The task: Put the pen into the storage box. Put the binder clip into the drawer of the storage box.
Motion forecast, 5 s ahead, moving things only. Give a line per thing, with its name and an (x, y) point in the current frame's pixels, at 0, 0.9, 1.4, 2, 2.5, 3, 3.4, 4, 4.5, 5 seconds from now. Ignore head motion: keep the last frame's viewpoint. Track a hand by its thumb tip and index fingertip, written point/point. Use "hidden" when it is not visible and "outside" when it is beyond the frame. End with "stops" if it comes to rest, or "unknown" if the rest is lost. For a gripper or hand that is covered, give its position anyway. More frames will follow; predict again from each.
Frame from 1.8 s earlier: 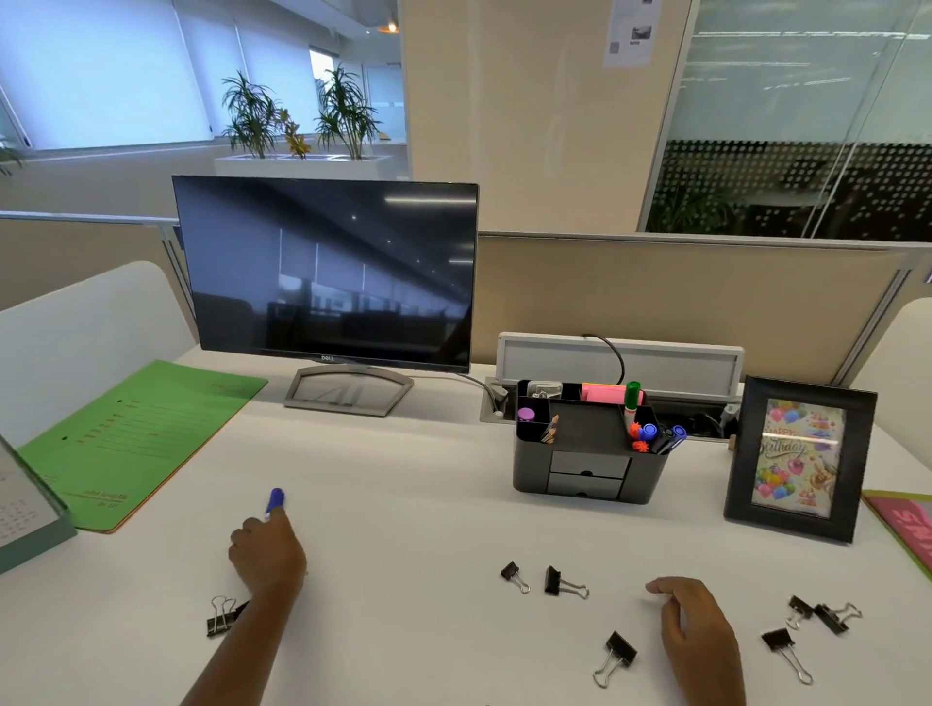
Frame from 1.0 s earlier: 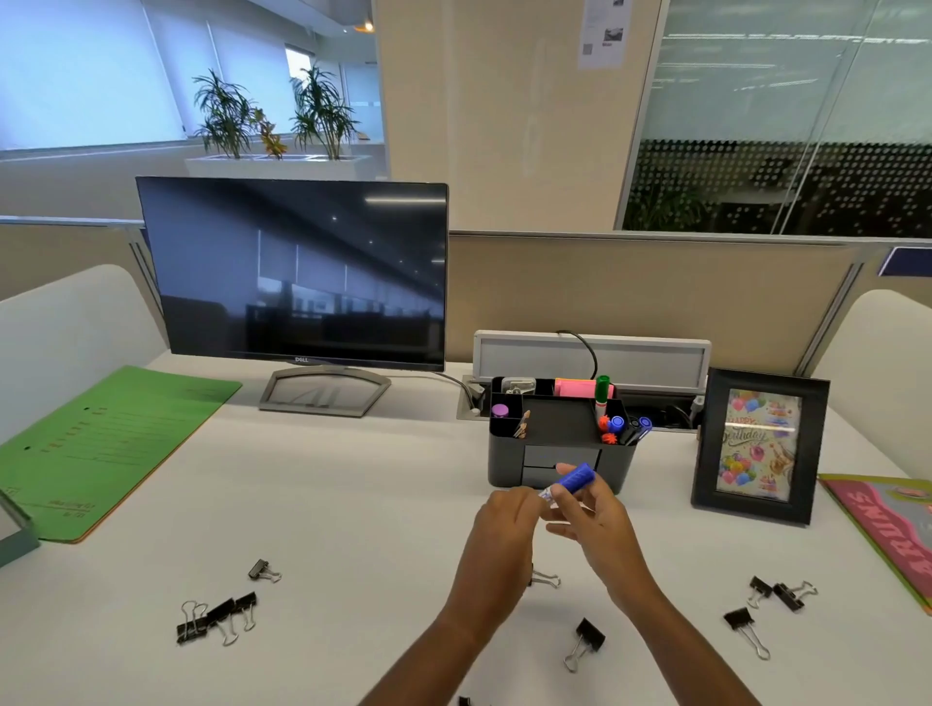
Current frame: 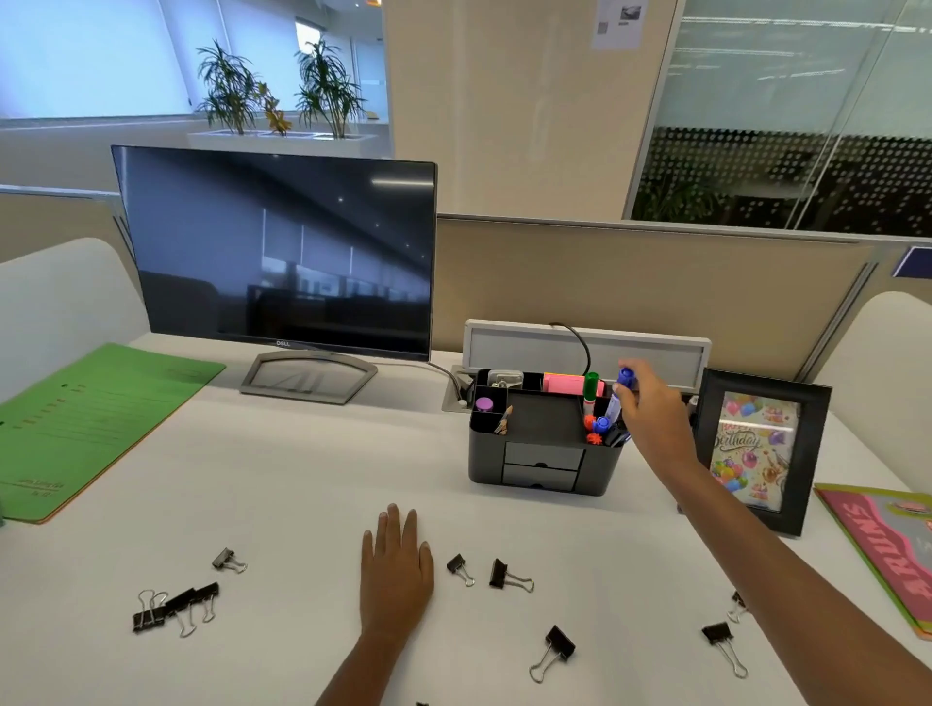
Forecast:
green-capped marker: (590, 390) hidden hidden (617, 404) stops
translucent storage box drawer: (542, 456) (542, 456) (542, 456) (542, 456) (542, 456) (544, 456) (544, 455) (544, 482) stops
left hand: (421, 538)/(407, 502) (422, 539)/(409, 503) (420, 541)/(409, 501) (418, 545)/(412, 505) (489, 531)/(493, 505) (548, 479)/(549, 477) (537, 463)/(545, 464) (540, 498)/(552, 492) (527, 516)/(528, 508) (417, 588)/(392, 576)
right hand: (620, 381)/(626, 365) (568, 382)/(571, 360) (586, 412)/(591, 396) (586, 427)/(599, 395) (606, 586)/(592, 524) (590, 573)/(593, 533) (580, 637)/(596, 592) (591, 574)/(594, 532) (629, 610)/(613, 638) (711, 640)/(712, 642)

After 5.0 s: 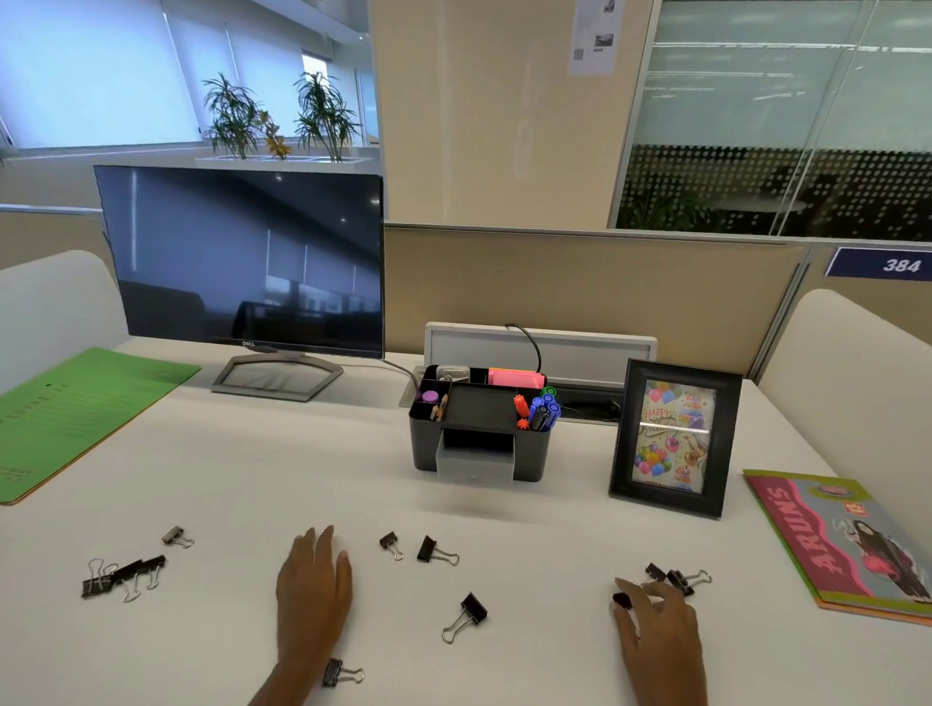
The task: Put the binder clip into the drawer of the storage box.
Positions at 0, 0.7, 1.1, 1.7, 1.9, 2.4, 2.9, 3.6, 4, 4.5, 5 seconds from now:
black binder clip: (623, 601) (483, 441) (478, 454) (478, 454) hidden hidden hidden hidden hidden hidden hidden
black binder clip: (434, 552) (434, 552) (434, 552) (435, 493) (463, 442) hidden hidden hidden hidden hidden hidden
black binder clip: (469, 614) (469, 614) (469, 614) (469, 614) (469, 614) (469, 614) (465, 598) (479, 451) (491, 458) (491, 458) hidden
small black binder clip: (390, 544) (390, 544) (390, 544) (390, 544) (390, 544) (390, 544) (390, 544) (390, 544) (388, 539) (418, 505) (483, 451)
left hand: (342, 558)/(327, 552) (346, 559)/(333, 545) (345, 560)/(333, 527) (344, 562)/(332, 521) (342, 556)/(330, 519) (345, 560)/(333, 525) (345, 556)/(334, 524) (343, 555)/(335, 517) (345, 552)/(336, 514) stops
right hand: (615, 607)/(620, 611) (480, 436)/(475, 423) (459, 497)/(457, 485) (432, 506)/(427, 496) (467, 455)/(460, 442) (462, 587)/(452, 568) (470, 604)/(459, 577) (488, 459)/(493, 435) (384, 540)/(386, 511) (412, 512)/(409, 502) (482, 459)/(482, 442)

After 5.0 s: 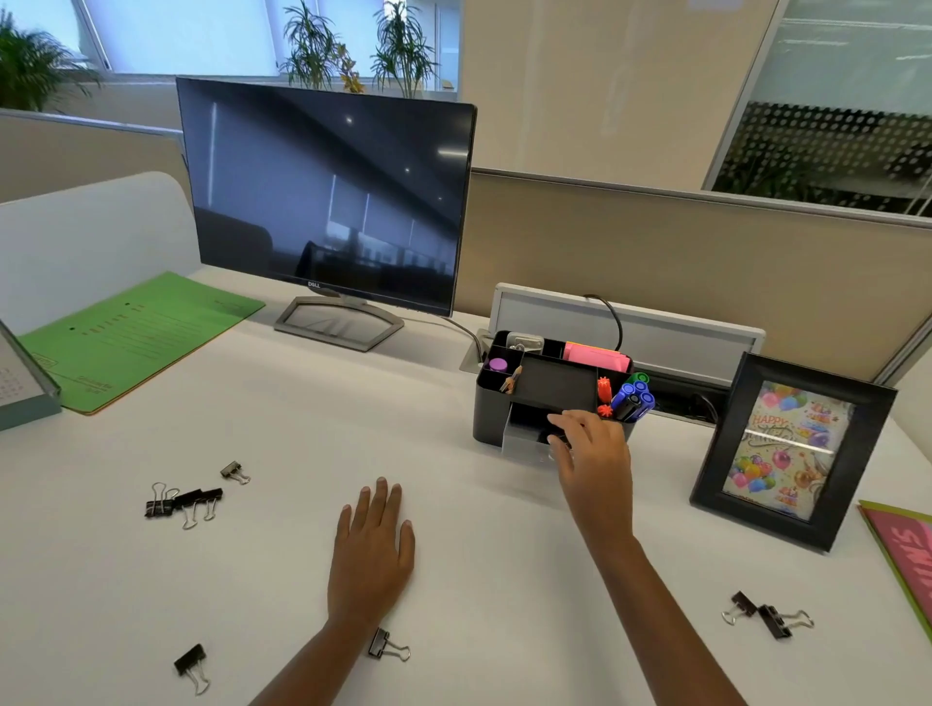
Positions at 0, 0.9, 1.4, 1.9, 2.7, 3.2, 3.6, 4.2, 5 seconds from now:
black binder clip: (384, 645) (386, 643) (504, 478) hidden hidden hidden hidden hidden hidden
small black binder clip: (741, 606) (741, 606) (741, 606) (741, 606) (747, 598) (665, 588) (570, 433) hidden hidden
black binder clip: (779, 622) (779, 622) (779, 622) (779, 622) (779, 622) (779, 622) (779, 622) (779, 622) (709, 603)
left hand: (403, 516)/(392, 471) (379, 537)/(391, 492) (380, 535)/(392, 492) (381, 537)/(391, 494) (430, 541)/(412, 491) (448, 540)/(431, 492) (453, 539)/(436, 488) stops
right hand: (556, 443)/(558, 425) (366, 667)/(379, 631) (499, 491)/(510, 475) (561, 436)/(576, 413) (723, 606)/(730, 589) (673, 587)/(662, 568) (577, 432)/(569, 422) (650, 506)/(639, 489) (711, 604)/(701, 592)

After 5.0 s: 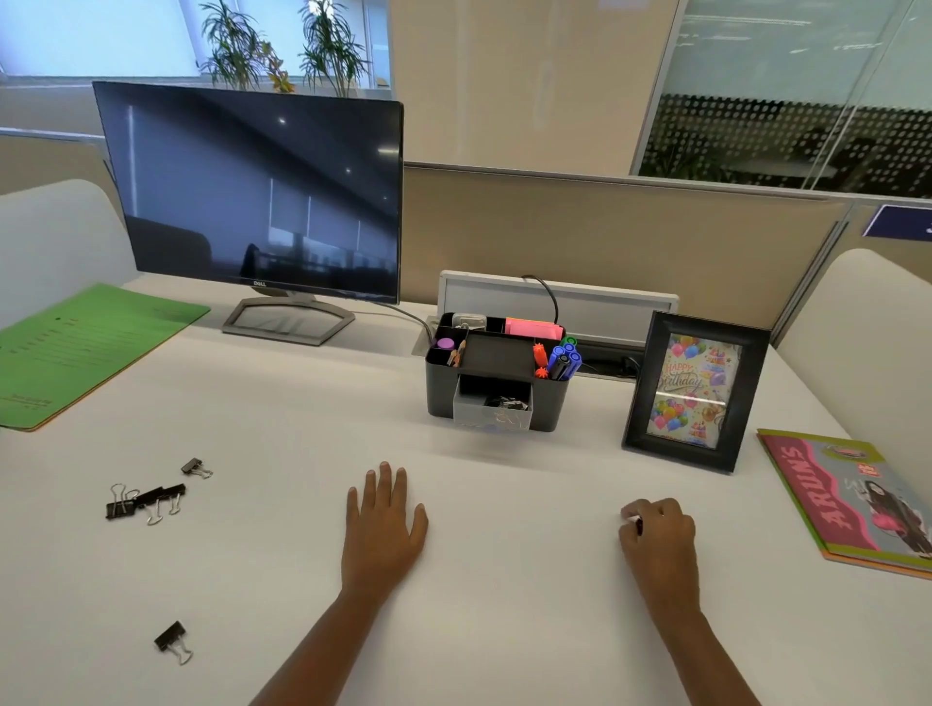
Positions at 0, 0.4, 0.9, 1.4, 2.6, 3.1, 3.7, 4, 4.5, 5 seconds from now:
black binder clip: (638, 524) (545, 438) (482, 394) hidden hidden hidden hidden hidden hidden hidden
small grey binder clip: (195, 467) (195, 467) (195, 467) (195, 467) hidden (305, 420) (487, 379) hidden hidden hidden
left hand: (416, 501)/(398, 459) (417, 501)/(397, 459) (416, 499)/(398, 456) (417, 500)/(398, 458) (202, 468)/(211, 453) (296, 424)/(299, 429) (483, 375)/(479, 365) (463, 387)/(470, 375) (288, 480)/(286, 449) (214, 500)/(219, 477)
right hand: (638, 524)/(631, 517) (542, 450)/(534, 441) (496, 385)/(483, 380) (451, 514)/(453, 485) (475, 546)/(468, 518) (475, 562)/(466, 524) (468, 564)/(463, 524) (465, 566)/(460, 526) (476, 560)/(468, 526) (476, 545)/(467, 519)

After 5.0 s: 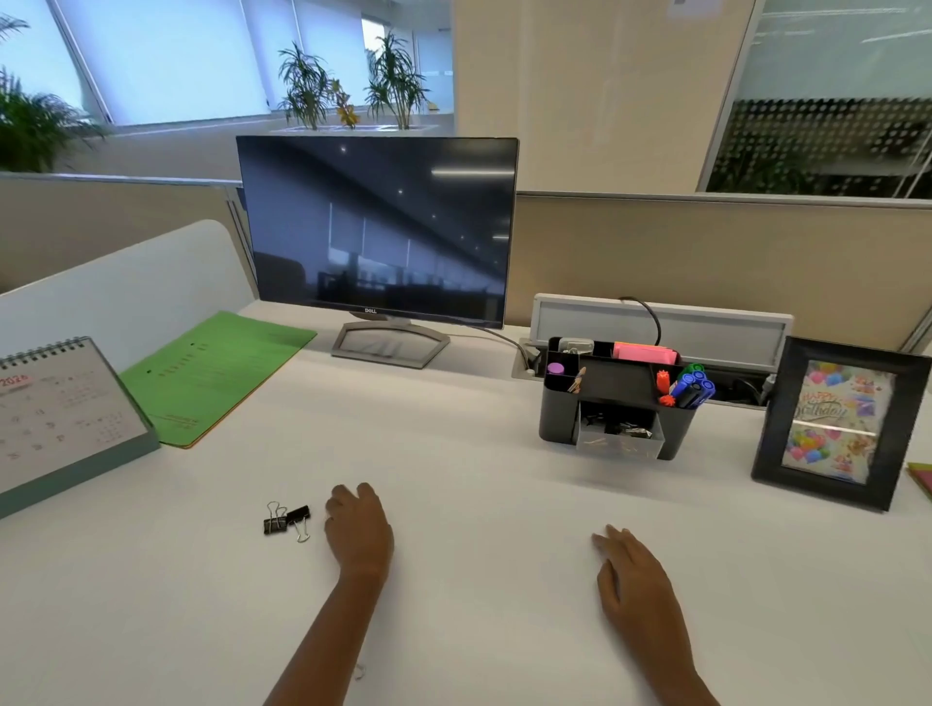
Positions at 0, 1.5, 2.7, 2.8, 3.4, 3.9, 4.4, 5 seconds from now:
black binder clip: (358, 671) (358, 671) (353, 627) (364, 615) (508, 547) (633, 415) hidden hidden
black binder clip: (297, 518) (297, 518) (297, 518) (297, 518) (297, 518) (297, 518) (297, 518) (399, 511)
left hand: (357, 519)/(357, 497) (511, 490)/(511, 488) (356, 636)/(369, 623) (371, 620)/(381, 610) (520, 544)/(524, 530) (449, 515)/(448, 489) (381, 497)/(378, 471) (361, 513)/(382, 486)
right hand: (614, 577)/(600, 550) (622, 461)/(613, 447) (599, 575)/(573, 555) (595, 581)/(568, 558) (519, 551)/(503, 553) (643, 406)/(636, 409) (603, 516)/(593, 492) (588, 560)/(572, 543)

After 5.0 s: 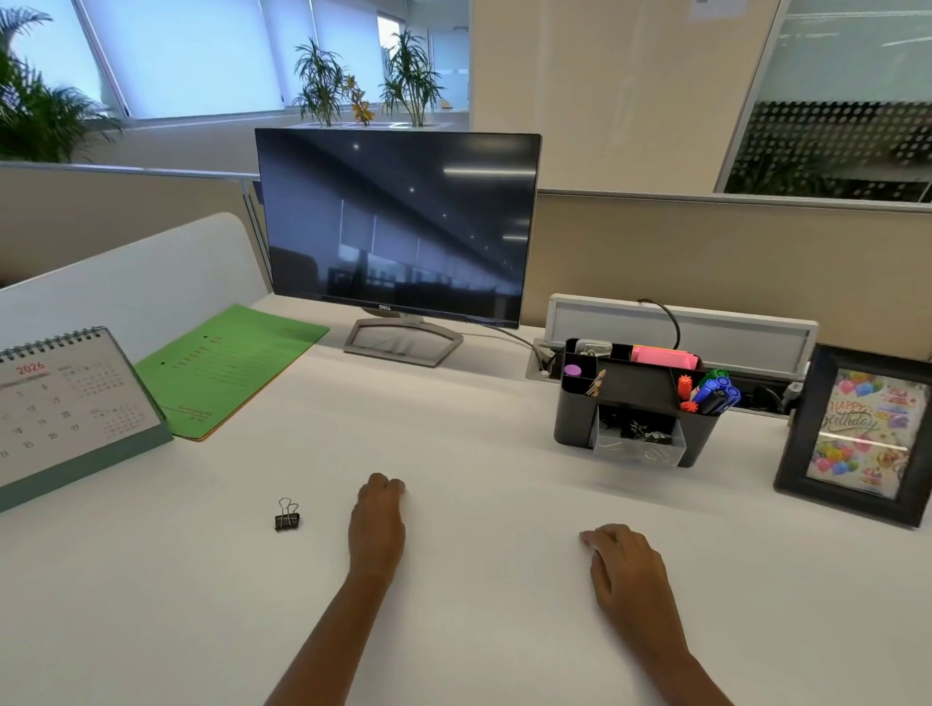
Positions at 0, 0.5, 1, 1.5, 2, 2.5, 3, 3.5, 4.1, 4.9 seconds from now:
translucent storage box drawer: (638, 444) (638, 444) (638, 444) (638, 444) (638, 444) (638, 444) (638, 444) (638, 444) (638, 444) (623, 427)
black binder clip: (412, 512) (507, 507) (590, 491) (644, 427) hidden hidden hidden hidden hidden hidden
black binder clip: (287, 518) (287, 518) (287, 518) (287, 518) (287, 518) (296, 501) (502, 471) (568, 447) (639, 422) hidden
left hand: (373, 512)/(395, 485) (494, 497)/(504, 466) (556, 489)/(579, 468) (465, 494)/(482, 473) (374, 511)/(357, 483) (321, 523)/(317, 497) (491, 472)/(513, 446) (609, 532)/(619, 474) (554, 592)/(537, 543) (544, 509)/(538, 473)
right hand: (605, 568)/(589, 550) (555, 537)/(547, 514) (592, 508)/(576, 474) (655, 428)/(660, 412) (641, 528)/(628, 499) (633, 558)/(610, 531) (572, 507)/(555, 497) (610, 503)/(590, 497) (647, 423)/(638, 404) (628, 418)/(634, 395)

